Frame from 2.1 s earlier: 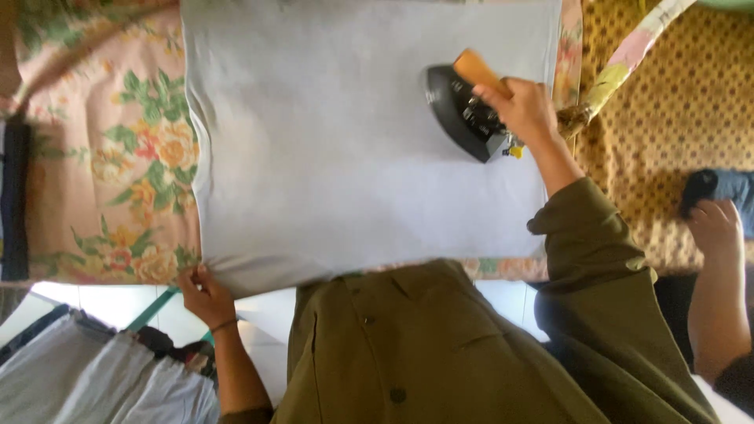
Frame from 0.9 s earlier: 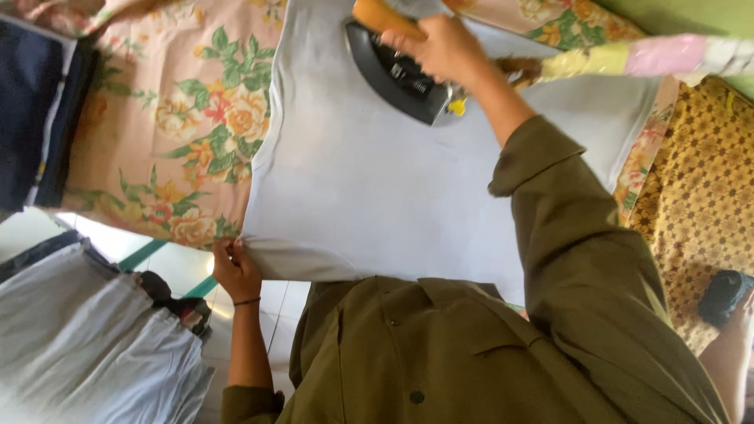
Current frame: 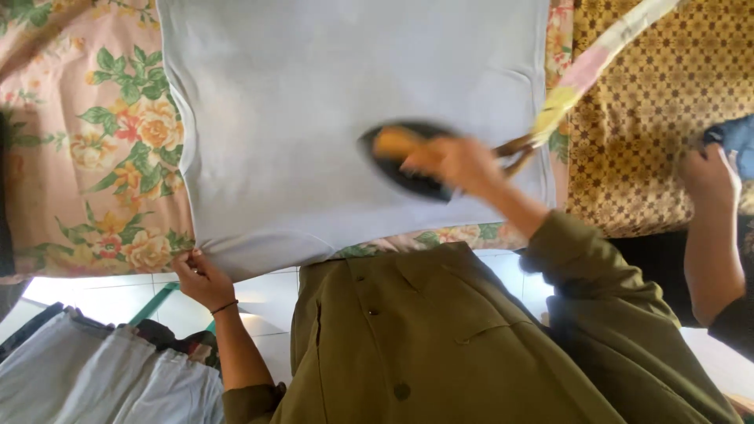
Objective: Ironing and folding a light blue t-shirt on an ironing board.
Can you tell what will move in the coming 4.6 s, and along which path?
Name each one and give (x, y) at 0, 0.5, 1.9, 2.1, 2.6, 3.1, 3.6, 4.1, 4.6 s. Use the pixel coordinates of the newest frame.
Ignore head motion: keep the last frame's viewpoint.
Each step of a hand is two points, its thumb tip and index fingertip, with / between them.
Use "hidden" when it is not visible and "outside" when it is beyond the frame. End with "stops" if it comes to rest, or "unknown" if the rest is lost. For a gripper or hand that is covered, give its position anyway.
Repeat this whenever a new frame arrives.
black iron with wooden handle: (412, 159) (532, 84) (507, 162) (521, 149) (552, 123) (638, 74) (557, 60) (608, 26) (498, 190)
light blue t-shirt: (359, 112) (358, 122) (425, 83) (425, 83) (412, 97) (434, 103) stops
left hand: (194, 250)/(195, 253) (191, 250)/(189, 251) (354, 59)/(352, 48) outside outside outside (371, 25)/outside (260, 21)/outside (231, 192)/(189, 179)
right hand: (408, 163)/(421, 161) (560, 43)/(555, 76) (493, 182)/(511, 174) (504, 169)/(524, 169) (538, 150)/(550, 152) (650, 82)/(643, 104) (550, 80)/(574, 87) outside/(644, 18) (512, 226)/(518, 204)

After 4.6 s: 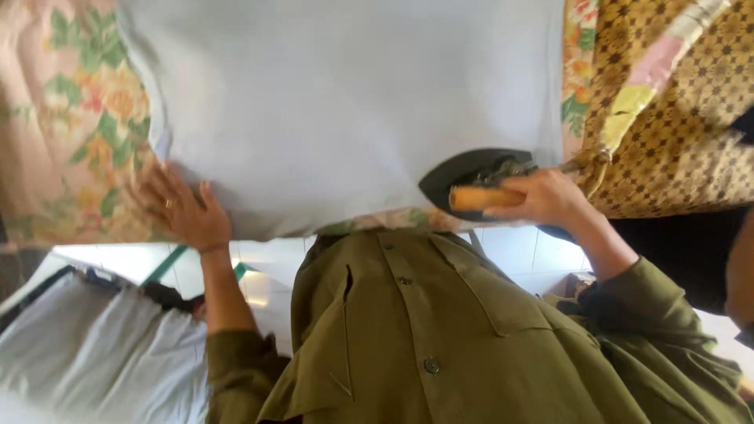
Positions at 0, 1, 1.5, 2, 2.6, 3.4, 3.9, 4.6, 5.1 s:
black iron with wooden handle: (477, 186) (635, 110) (717, 62) (707, 79) (707, 79) hidden hidden hidden hidden
light blue t-shirt: (353, 94) (353, 94) (379, 108) (421, 109) (408, 80) (402, 61) (408, 84) (423, 107) (431, 98)
left hand: (206, 179)/(165, 165) (201, 182)/(166, 165) (243, 238)/(217, 243) (281, 283)/(283, 276) (199, 95)/(191, 84) (205, 131)/(200, 144) (186, 173)/(174, 178) (274, 149)/(277, 153) (210, 126)/(272, 146)
right hand: (491, 223)/(502, 200) (678, 77)/(676, 106) (746, 54)/outside (600, 182)/(620, 180) (633, 68)/(621, 66) (577, 84)/(593, 86) (609, 133)/(637, 112) (422, 130)/(426, 115) (318, 146)/(306, 137)

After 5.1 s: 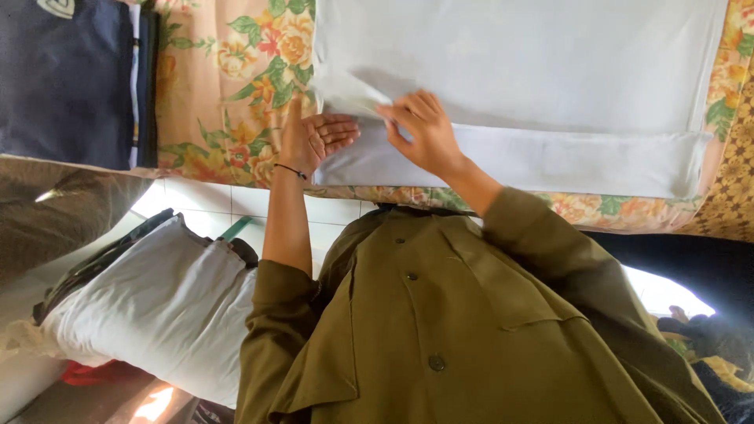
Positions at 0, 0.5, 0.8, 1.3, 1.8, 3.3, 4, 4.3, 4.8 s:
light blue t-shirt: (507, 88) (511, 89) (516, 71) (513, 101) (503, 87) (526, 121) (531, 102) stops
left hand: (294, 94)/(343, 120) (300, 94)/(340, 115) (354, 85)/(356, 73) outside outside (343, 73)/(332, 77) (336, 71)/(329, 55) (381, 62)/(373, 24) (399, 63)/(388, 20)
right hand: (390, 121)/(381, 111) (394, 173)/(398, 118) (487, 82)/(513, 27) (717, 12)/outside (715, 10)/(713, 5) (520, 58)/(533, 57) (430, 63)/(445, 45) (385, 105)/(396, 44) (592, 71)/(645, 27)

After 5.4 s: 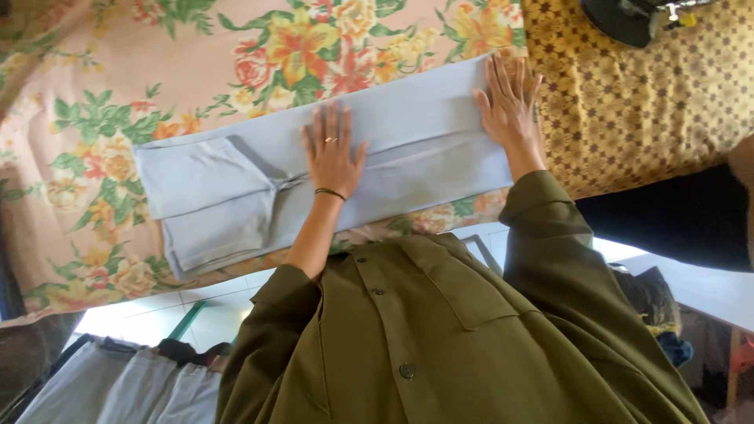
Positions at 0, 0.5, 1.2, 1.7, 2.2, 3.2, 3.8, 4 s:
black iron with wooden handle: (636, 16) (636, 16) outside (495, 96) (561, 54) (567, 59) stops
light blue t-shirt: (336, 165) (336, 165) (336, 165) (336, 165) (336, 165) (347, 162) (251, 185) (230, 191)
left hand: (367, 142)/(348, 106) (385, 136)/(361, 103) (314, 185)/(267, 168) (239, 189)/(202, 185) (241, 190)/(203, 185) (406, 179)/(376, 145) (167, 191)/(191, 138) (104, 202)/(127, 149)
right hand: (478, 90)/(492, 57) (514, 58)/(535, 17) outside (505, 70)/(528, 85) (567, 28)/(598, 34) (502, 126)/(522, 111) (258, 231)/(248, 184) (187, 279)/(153, 243)

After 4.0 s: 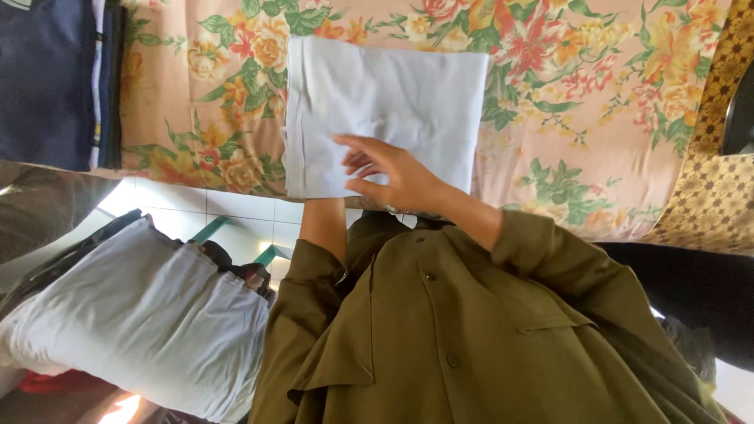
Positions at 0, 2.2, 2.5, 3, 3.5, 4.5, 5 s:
black iron with wooden handle: (741, 115) (741, 115) (741, 115) (741, 115) outside outside (553, 103)
light blue t-shirt: (386, 118) (645, 60) (533, 75) (504, 104) stops
left hand: (316, 75)/(343, 30) (488, 11)/outside (455, 135)/(475, 123) (495, 160)/(505, 138) (485, 182)/(483, 142) (447, 202)/(441, 167) (442, 200)/(440, 167)
right hand: (354, 188)/(338, 138) (738, 137)/outside (602, 169)/(598, 160) outside outside outside (565, 115)/(589, 87)

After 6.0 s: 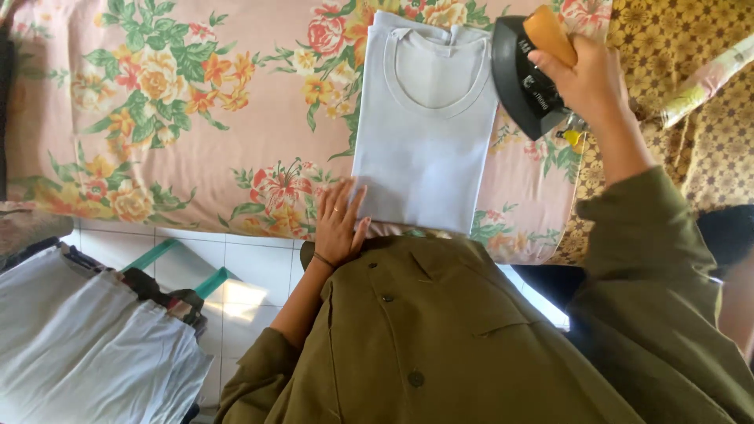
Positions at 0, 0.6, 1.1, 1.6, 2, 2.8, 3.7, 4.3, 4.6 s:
black iron with wooden handle: (536, 73) (493, 127) (645, 128) (698, 117) (698, 117) hidden hidden hidden hidden
light blue t-shirt: (424, 127) (424, 127) (424, 127) (442, 116) (439, 110) (129, 312) outside outside outside
wrinkled light blue garment: (94, 347) (94, 347) (94, 347) (94, 347) (94, 347) (94, 347) (94, 347) (94, 347) outside
left hand: (368, 215)/(363, 182) (395, 183)/(374, 146) (379, 182)/(366, 154) (374, 192)/(364, 191) (380, 191)/(370, 167) outside outside outside outside
right hand: (539, 57)/(562, 57) (486, 123)/(513, 113) (677, 92)/(677, 100) (658, 109)/(679, 95) (484, 186)/(496, 180) (138, 125)/(125, 130) outside (84, 94)/(63, 67) (186, 101)/(173, 73)

